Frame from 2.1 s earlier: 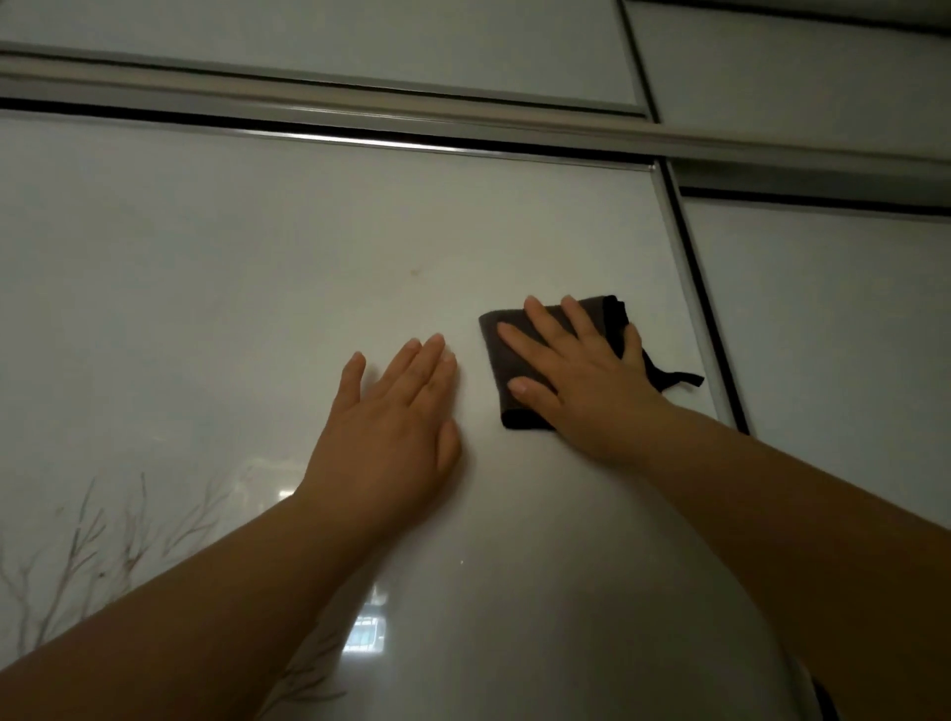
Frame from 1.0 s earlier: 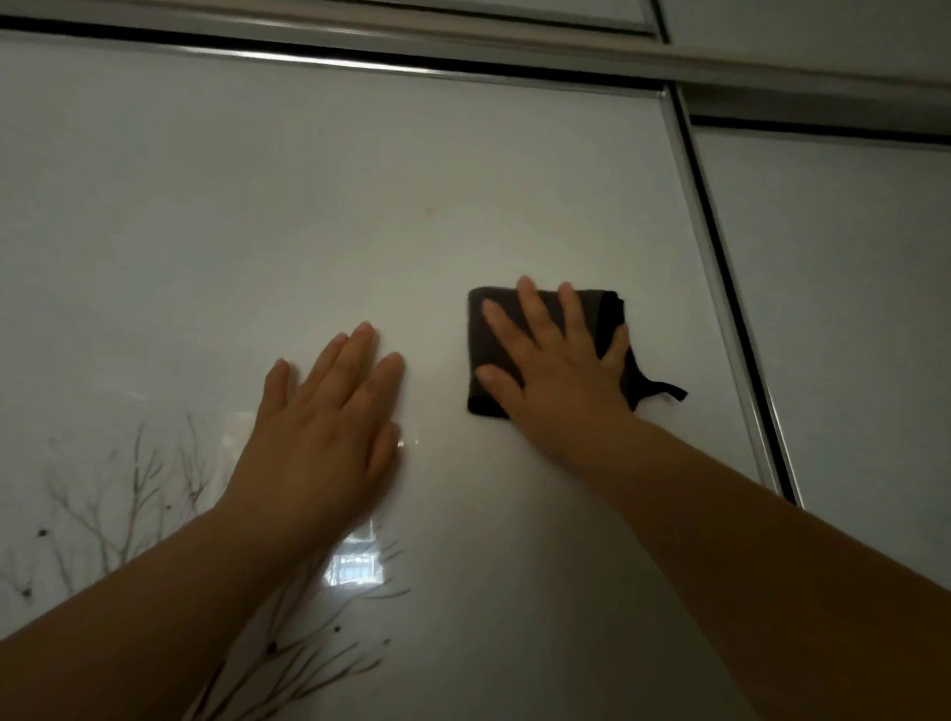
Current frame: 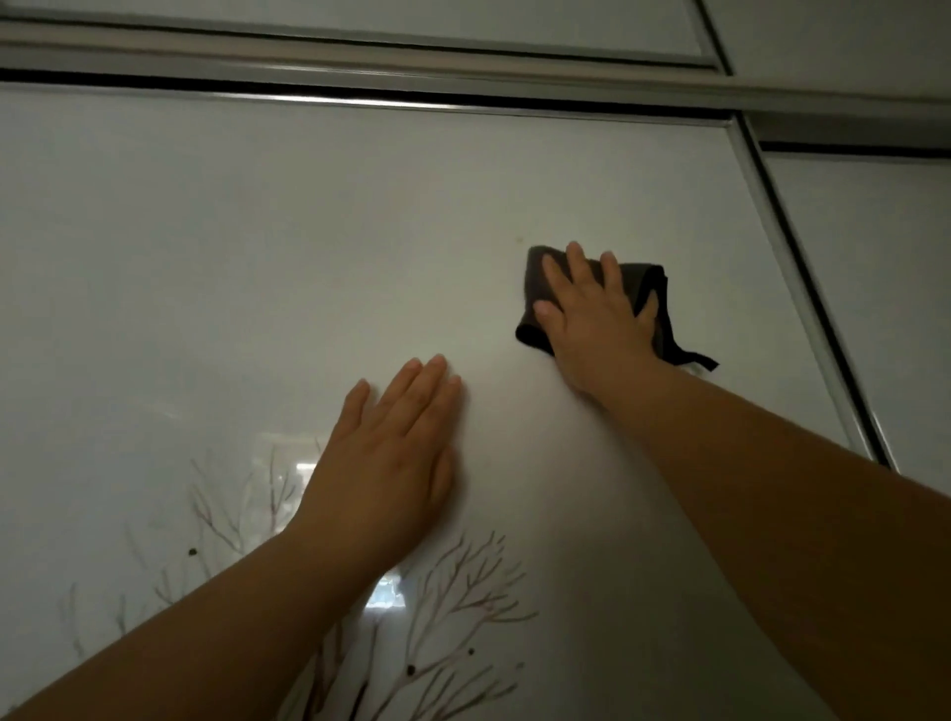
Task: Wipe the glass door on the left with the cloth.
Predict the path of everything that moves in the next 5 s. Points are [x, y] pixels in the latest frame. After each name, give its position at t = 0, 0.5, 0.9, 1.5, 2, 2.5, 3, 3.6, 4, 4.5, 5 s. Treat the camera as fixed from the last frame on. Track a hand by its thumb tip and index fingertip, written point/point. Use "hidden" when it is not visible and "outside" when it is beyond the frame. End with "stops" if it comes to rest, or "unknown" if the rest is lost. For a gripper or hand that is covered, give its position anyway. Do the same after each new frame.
dark gray cleaning cloth: [594, 305] [526, 258] [553, 390] [598, 488] [643, 597] [718, 343] [710, 403] [732, 506] [748, 456] [783, 602] [777, 594]
left hand: [443, 448]/[452, 381] [446, 399]/[446, 334] [452, 448]/[446, 376] [476, 518]/[479, 439] [529, 568]/[526, 482] [605, 518]/[600, 441] [593, 507]/[577, 443] [577, 499]/[564, 438] [573, 503]/[563, 438] stops
right hand: [542, 298]/[547, 252] [474, 257]/[478, 209] [496, 405]/[486, 343] [553, 520]/[532, 449] [586, 644]/[558, 552] [670, 355]/[657, 300] [659, 423]/[643, 358] [668, 533]/[657, 453] [692, 467]/[684, 397] [712, 618]/[696, 534] [724, 609]/[714, 527]

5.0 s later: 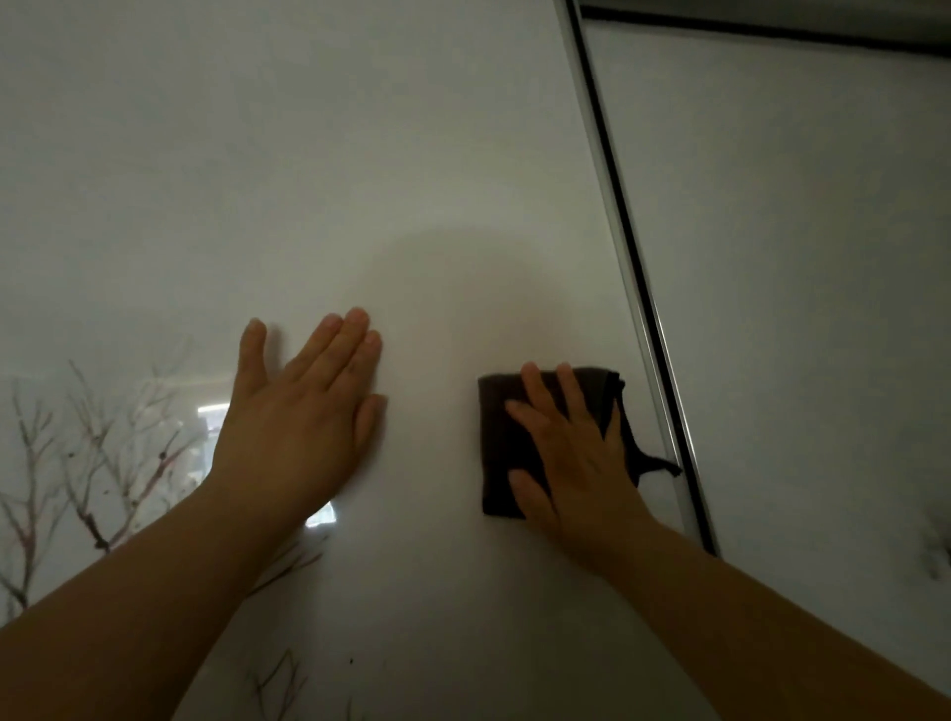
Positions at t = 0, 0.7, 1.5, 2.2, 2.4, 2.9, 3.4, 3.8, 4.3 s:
dark gray cleaning cloth: [553, 442] [512, 438] [451, 335] [313, 323] [152, 390] [296, 308] [373, 351] [438, 492] [510, 342]
left hand: [370, 395]/[364, 339] [371, 396]/[362, 339] [149, 403]/[160, 342] outside outside outside [173, 435]/[179, 346] [249, 421]/[234, 328] [415, 388]/[421, 318]
right hand: [513, 461]/[509, 395] [504, 455]/[483, 433] [420, 346]/[415, 310] [273, 335]/[269, 292] [113, 423]/[72, 361] [258, 321]/[251, 281] [350, 366]/[333, 326] [429, 537]/[381, 495] [490, 362]/[466, 320]

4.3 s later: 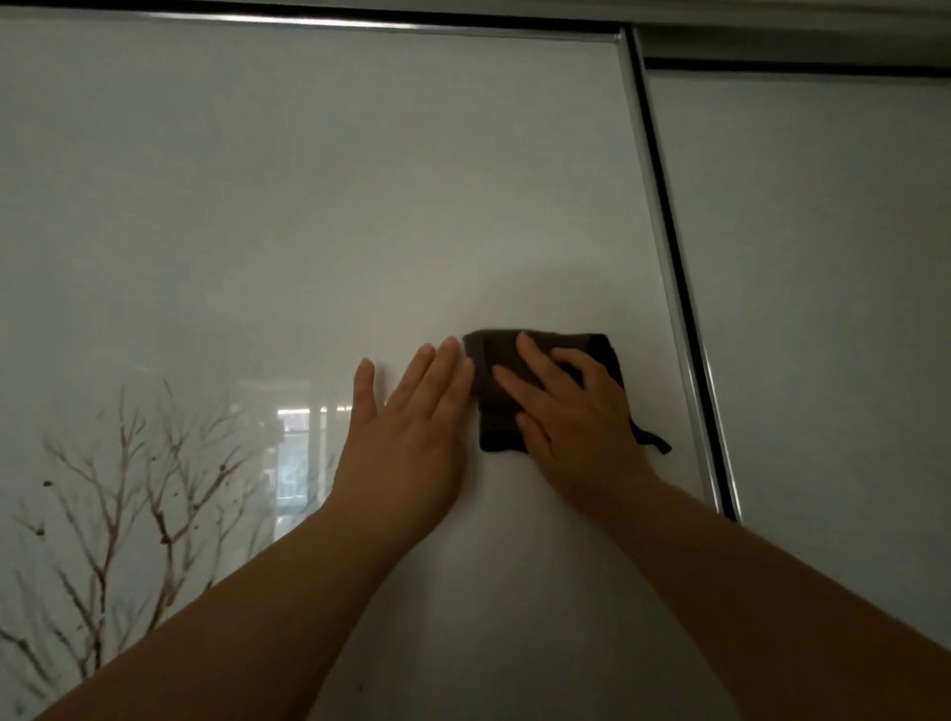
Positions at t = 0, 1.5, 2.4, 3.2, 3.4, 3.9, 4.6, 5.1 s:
dark gray cleaning cloth: [544, 389] [625, 467] [652, 236] [772, 420] [731, 364] [914, 328] [910, 329] [934, 346]
left hand: [445, 429]/[458, 361] [545, 508]/[547, 439] [632, 377]/[630, 314] [710, 412]/[701, 345] [750, 395]/[734, 332] [829, 409]/[820, 353] [879, 403]/[861, 351] [893, 414]/[877, 361]
right hand: [522, 408]/[503, 365] [600, 485]/[579, 427] [675, 245]/[645, 203] [764, 453]/[746, 418] [742, 382]/[720, 338] [936, 370]/[915, 320] [926, 353]/[901, 308] outside/[924, 329]

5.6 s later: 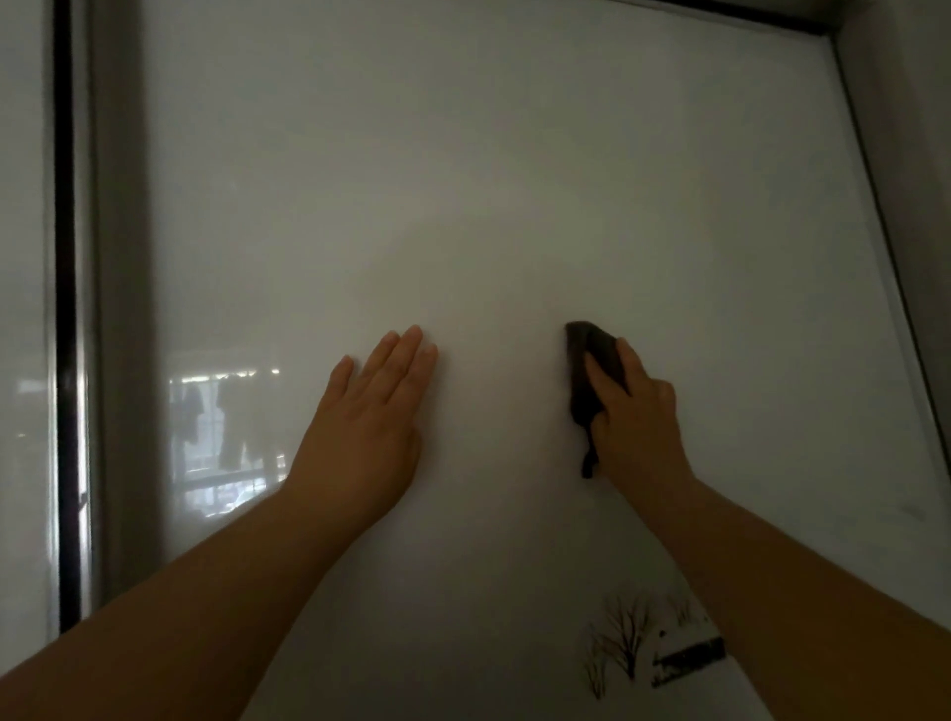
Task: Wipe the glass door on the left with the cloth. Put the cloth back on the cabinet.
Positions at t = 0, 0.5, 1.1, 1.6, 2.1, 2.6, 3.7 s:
dark gray cleaning cloth: [591, 373] [463, 479] [456, 507] [682, 500] outside outside hidden
left hand: [403, 419]/[425, 349] [369, 462]/[401, 391] [331, 517]/[369, 437] [538, 536]/[562, 447] outside outside unknown
right hand: [609, 409]/[593, 350] [492, 525]/[459, 459] [439, 529]/[428, 485] [715, 524]/[680, 462] outside outside unknown

